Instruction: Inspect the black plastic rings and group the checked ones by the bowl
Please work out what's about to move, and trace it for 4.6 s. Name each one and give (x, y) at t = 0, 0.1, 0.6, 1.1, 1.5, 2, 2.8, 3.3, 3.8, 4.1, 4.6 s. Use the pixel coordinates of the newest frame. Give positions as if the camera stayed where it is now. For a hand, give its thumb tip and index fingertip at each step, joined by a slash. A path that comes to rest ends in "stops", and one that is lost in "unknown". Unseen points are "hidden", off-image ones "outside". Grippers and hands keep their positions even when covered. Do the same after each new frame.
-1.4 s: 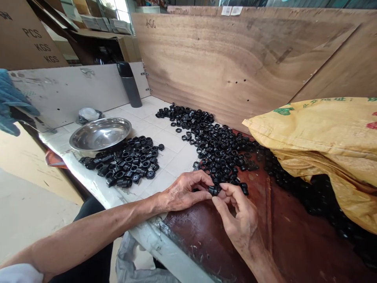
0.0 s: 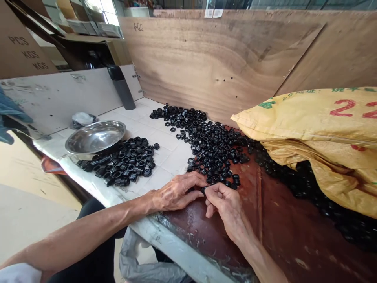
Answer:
black plastic ring: (203, 191) (198, 197) hidden hidden hidden (144, 184) stops
black plastic ring: hidden hidden hidden (202, 194) (203, 186) (200, 183) (201, 191) (176, 183) (153, 177) stops
left hand: (201, 194)/(207, 190) (193, 200)/(200, 196) (181, 177)/(190, 168) (182, 184)/(181, 188) (204, 186)/(202, 183) (204, 189)/(202, 180) (200, 195)/(207, 186) (169, 186)/(171, 189) (201, 186)/(208, 182) (194, 179)/(201, 173) (199, 186)/(201, 181)
right hand: (204, 187)/(207, 198) (202, 189)/(207, 205) (198, 203)/(184, 185) (201, 197)/(196, 191) (203, 191)/(204, 182) (206, 186)/(206, 181) (205, 190)/(204, 189) (230, 189)/(231, 191) (214, 191)/(211, 186) (212, 192)/(209, 190) (215, 189)/(210, 186)

